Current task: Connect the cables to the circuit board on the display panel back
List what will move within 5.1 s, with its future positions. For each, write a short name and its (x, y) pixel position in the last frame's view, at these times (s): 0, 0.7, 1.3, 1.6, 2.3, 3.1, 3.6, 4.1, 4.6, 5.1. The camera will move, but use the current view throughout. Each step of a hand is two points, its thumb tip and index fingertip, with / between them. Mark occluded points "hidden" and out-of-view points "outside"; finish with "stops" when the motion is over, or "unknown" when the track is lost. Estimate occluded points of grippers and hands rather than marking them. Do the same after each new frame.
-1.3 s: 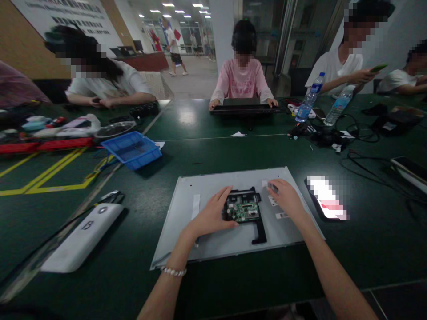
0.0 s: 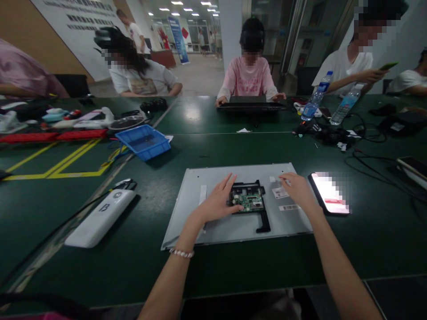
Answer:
small white tape piece: (272, 179) (272, 179) (272, 178) (272, 178) (236, 182) stops
small translucent white tape piece: (282, 180) (284, 184) hidden hidden hidden hidden (288, 185) (284, 191) (265, 203) (268, 203)
left hand: (241, 207)/(236, 176) (201, 190)/(208, 182) (219, 184)/(218, 172) (239, 215)/(237, 179) (237, 217)/(236, 181) (238, 218)/(236, 182) (251, 217)/(256, 190) (255, 215)/(263, 201) (260, 211)/(266, 197) (259, 211)/(267, 205)
right hand: (283, 181)/(277, 178) (289, 186)/(283, 183) (275, 182)/(271, 181) (276, 179)/(271, 177) (241, 184)/(239, 186) (241, 186)/(237, 185) (290, 188)/(285, 182) (285, 192)/(283, 189) (270, 203)/(268, 200) (270, 202)/(268, 199)

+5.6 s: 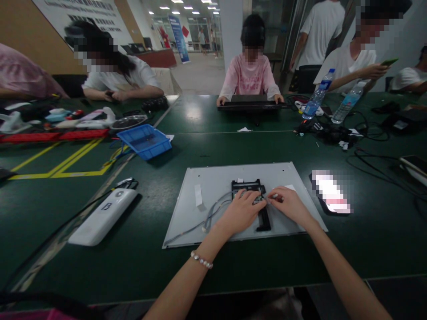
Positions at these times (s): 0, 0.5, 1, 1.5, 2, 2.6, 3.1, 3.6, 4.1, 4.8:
long white tape strip: (198, 195) (198, 195) (200, 198) (202, 201) (215, 211) (215, 210) (219, 213) (217, 215) (211, 207) (205, 205)
small translucent white tape piece: (266, 200) (267, 200) (269, 199) (270, 199) (271, 198) (268, 200) (267, 200) (266, 200) (266, 199) (286, 187)
left hand: (259, 209)/(266, 204) (246, 194)/(251, 183) (203, 193)/(205, 184) (198, 188)/(200, 187) (208, 201)/(212, 199) (216, 214)/(217, 210) (216, 214)/(217, 205) (221, 215)/(220, 207) (215, 217)/(220, 214) (208, 213)/(207, 212)
right hand: (271, 200)/(267, 199) (276, 194)/(272, 193) (275, 196)/(270, 195) (277, 193)/(272, 193) (278, 193)/(271, 191) (276, 193)/(269, 190) (274, 195)/(267, 193) (278, 194)/(270, 192) (270, 204)/(266, 199) (290, 187)/(286, 180)

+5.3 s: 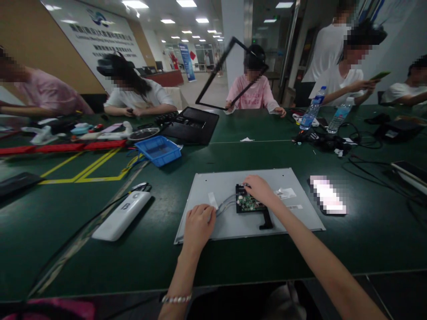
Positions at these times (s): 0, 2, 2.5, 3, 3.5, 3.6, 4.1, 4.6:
small white tape piece: (243, 184) (272, 183) (272, 183) (272, 183) (270, 182) (269, 182) (268, 180) (241, 184)

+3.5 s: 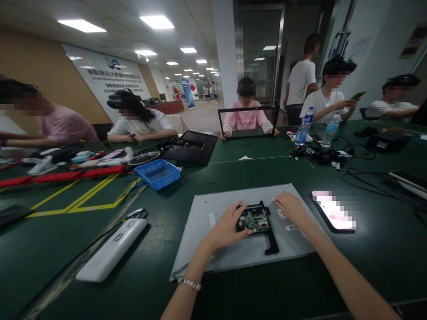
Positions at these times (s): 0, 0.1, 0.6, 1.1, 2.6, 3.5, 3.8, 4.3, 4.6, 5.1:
small white tape piece: (274, 199) (273, 199) (272, 198) (245, 203) (245, 203) (246, 202) (246, 200) (246, 200) (245, 203) hidden
left hand: (249, 233)/(247, 205) (249, 237)/(248, 205) (249, 241)/(246, 205) stops
right hand: (277, 202)/(274, 203) (277, 201)/(275, 203) (272, 198)/(269, 197) (249, 205)/(245, 204) (249, 205)/(245, 206) (260, 200)/(256, 197) (248, 202)/(245, 197) (247, 197)/(244, 197) (246, 202)/(243, 201) (246, 203)/(243, 202)

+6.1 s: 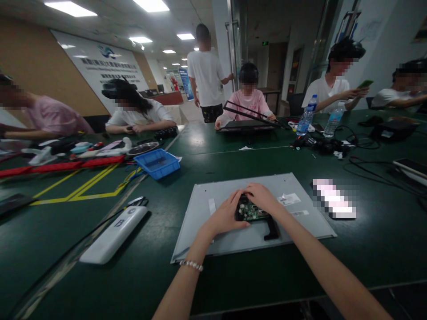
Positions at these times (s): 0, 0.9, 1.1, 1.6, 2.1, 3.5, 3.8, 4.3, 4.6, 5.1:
small translucent white tape piece: hidden hidden hidden hidden hidden (278, 202) (273, 206) (274, 209) stops
left hand: (249, 227)/(244, 190) (250, 226)/(244, 190) (250, 226)/(244, 190) (250, 227)/(244, 190) (250, 227)/(244, 190) (265, 214)/(271, 204) (269, 216)/(272, 203) (273, 221)/(274, 212) (274, 221)/(274, 212) (227, 194)/(225, 182)
right hand: (247, 194)/(243, 195) (247, 195)/(242, 195) (247, 194)/(242, 192) (248, 194)/(244, 194) (248, 194)/(244, 193) (279, 203)/(277, 202) (277, 204)/(274, 203) (278, 206)/(273, 206) (277, 209)/(273, 208) (280, 202)/(276, 204)

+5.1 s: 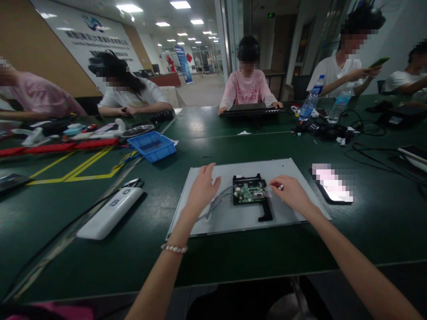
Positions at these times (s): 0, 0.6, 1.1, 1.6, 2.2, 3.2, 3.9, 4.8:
long white tape strip: (208, 192) (209, 194) (215, 204) (218, 210) (219, 210) (214, 203) (203, 202) hidden
small translucent white tape piece: (268, 193) (267, 194) (267, 193) (267, 193) (267, 193) (266, 192) (287, 181) hidden
left hand: (220, 177)/(217, 165) (205, 187)/(208, 186) (210, 193)/(212, 192) (219, 207)/(216, 207) (223, 219)/(216, 209) (212, 203)/(213, 204) (201, 194)/(205, 197) (211, 194)/(216, 187)
right hand: (274, 186)/(270, 188) (270, 189)/(265, 190) (272, 188)/(266, 189) (272, 188)/(266, 188) (274, 186)/(270, 186) (270, 196)/(268, 192) (289, 185)/(286, 183) (243, 178)/(239, 174)

